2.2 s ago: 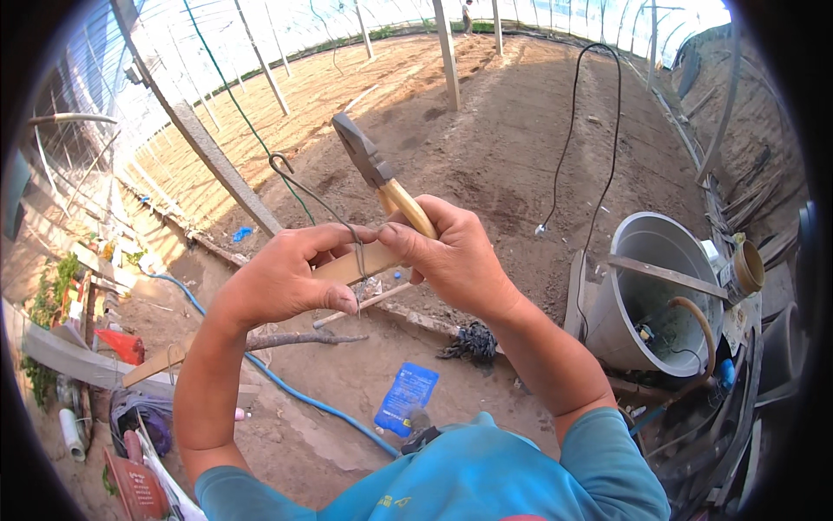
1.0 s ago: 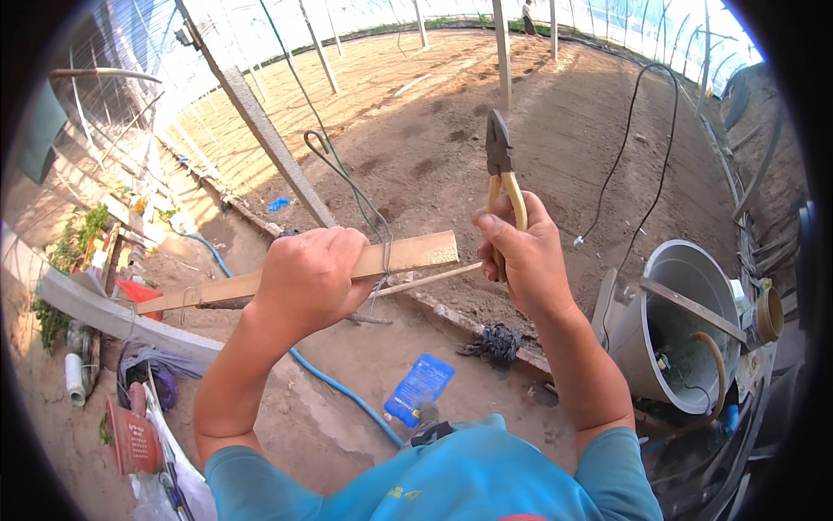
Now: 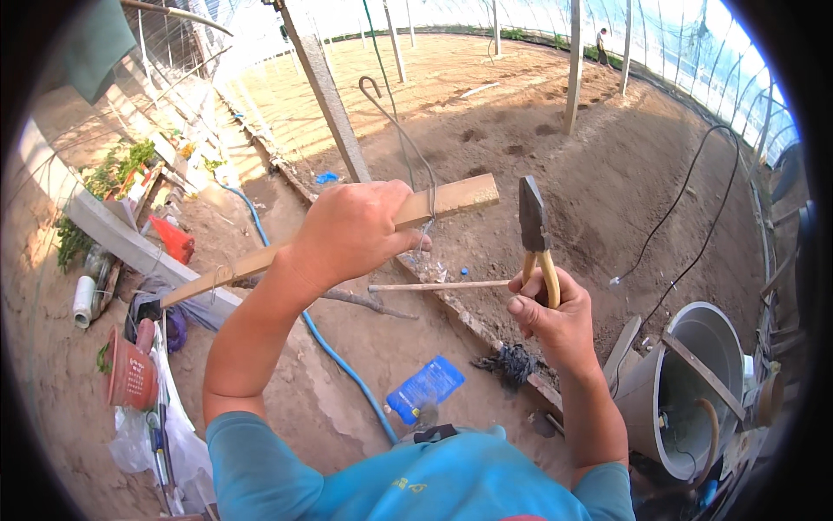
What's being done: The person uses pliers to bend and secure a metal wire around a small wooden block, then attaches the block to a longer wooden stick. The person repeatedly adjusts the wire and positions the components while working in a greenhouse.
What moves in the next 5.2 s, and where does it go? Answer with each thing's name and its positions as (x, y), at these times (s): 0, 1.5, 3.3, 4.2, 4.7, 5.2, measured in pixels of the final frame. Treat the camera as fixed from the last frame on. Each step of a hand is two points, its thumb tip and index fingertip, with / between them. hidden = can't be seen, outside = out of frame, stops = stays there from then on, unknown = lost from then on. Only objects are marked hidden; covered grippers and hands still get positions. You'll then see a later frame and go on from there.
yellow-handled pliers: (536, 247) (587, 201) (358, 323) (359, 281) (346, 318) (347, 326)
wooden slat with wire hooks and stick handle: (280, 254) (332, 318) (198, 276) (246, 319) (264, 350) (274, 344)
left hand: (422, 244)/(396, 211) (411, 396)/(397, 386) (217, 241)/(218, 241) (272, 280)/(276, 285) (280, 303)/(286, 298) (239, 437)/(232, 434)
right hand: (508, 301)/(521, 288) (583, 199)/(572, 197) (347, 362)/(360, 358) (362, 314)/(366, 299) (351, 347)/(356, 331) (351, 352)/(356, 338)

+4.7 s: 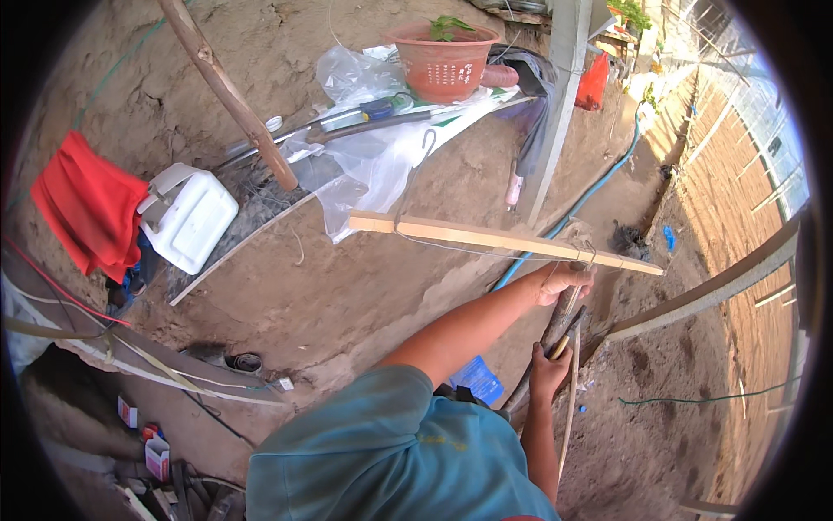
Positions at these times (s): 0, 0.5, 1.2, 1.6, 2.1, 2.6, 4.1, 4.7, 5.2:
yellow-handled pliers: (566, 337) (556, 336) (558, 293) (533, 237) (484, 201) (403, 165) (402, 189) (355, 221) (364, 211)
wooden slat with wire hooks and stick handle: (527, 244) (529, 246) (502, 190) (450, 152) (401, 150) (403, 146) (393, 147) (395, 149) (402, 148)
left hand: (591, 275)/(592, 275) (427, 246)/(425, 227) (319, 186)/(341, 170) (292, 183)/(286, 171) (281, 186)/(275, 181) (294, 180)/(285, 177) (306, 177)/(297, 171) (308, 173)/(300, 169) (312, 168)/(307, 161)
right hand: (536, 344)/(552, 347) (529, 341)/(543, 345) (530, 305)/(547, 306) (509, 251)/(524, 248) (479, 221)/(481, 205) (432, 173)/(424, 151) (416, 239)/(404, 220) (347, 258)/(346, 257) (344, 255)/(347, 246)

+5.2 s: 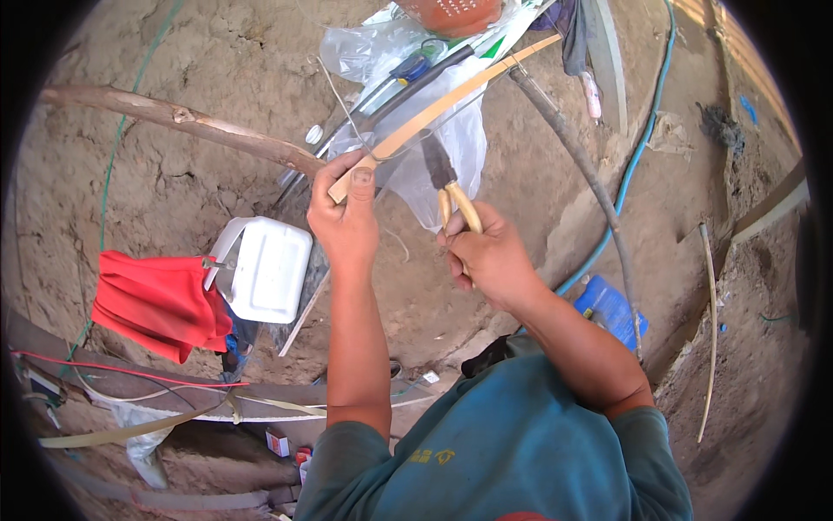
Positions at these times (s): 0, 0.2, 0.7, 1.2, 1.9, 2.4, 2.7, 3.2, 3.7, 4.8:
yellow-handled pliers: (449, 186) (453, 196) (475, 187) (453, 202) (468, 201) (461, 197) (465, 197) (460, 192) (529, 188) (597, 133)
wooden slat with wire hooks and stick handle: (458, 94) (458, 94) (469, 96) (467, 95) (464, 93) (464, 93) (465, 92) (472, 89) (468, 88) (483, 88)
left hand: (363, 164)/(355, 158) (356, 161)/(355, 152) (330, 172)/(362, 151) (361, 143)/(383, 130) (369, 138)/(398, 125) (370, 134)/(399, 125) (371, 132)/(402, 125) (370, 135)/(397, 127) (355, 174)/(376, 147) (363, 165)/(353, 183)
right hand: (447, 245)/(446, 234) (445, 262)/(446, 251) (460, 242)/(463, 234) (470, 257)/(457, 214) (491, 265)/(480, 206) (487, 257)/(470, 207) (492, 256)/(482, 231) (487, 250)/(483, 227) (539, 235)/(532, 199) (576, 156)/(591, 153)

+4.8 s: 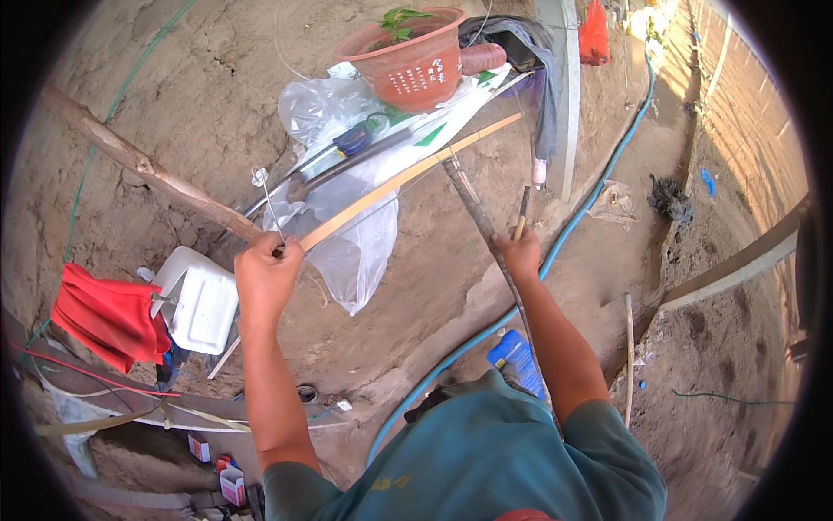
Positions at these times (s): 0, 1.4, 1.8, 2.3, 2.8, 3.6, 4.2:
yellow-handled pliers: (522, 216) (502, 262) (494, 259) (524, 221) (507, 243) (586, 158) (582, 118)
wooden slat with wire hooks and stick handle: (414, 171) (406, 210) (408, 200) (439, 147) (411, 187) (468, 174) (485, 173)
grey garment: (541, 65) (541, 65) (541, 65) (541, 65) (541, 65) (541, 65) (533, 38)
left hand: (289, 241)/(279, 253) (267, 326)/(253, 318) (256, 343)/(234, 328) (270, 274)/(233, 238) (420, 281)/(383, 257) (465, 179)/(445, 166) (473, 187)/(452, 173)
right hand: (495, 236)/(512, 233) (486, 287)/(498, 291) (479, 287)/(489, 286) (518, 247)/(516, 246) (499, 275)/(500, 269) (559, 165)/(574, 161) (566, 120)/(568, 125)

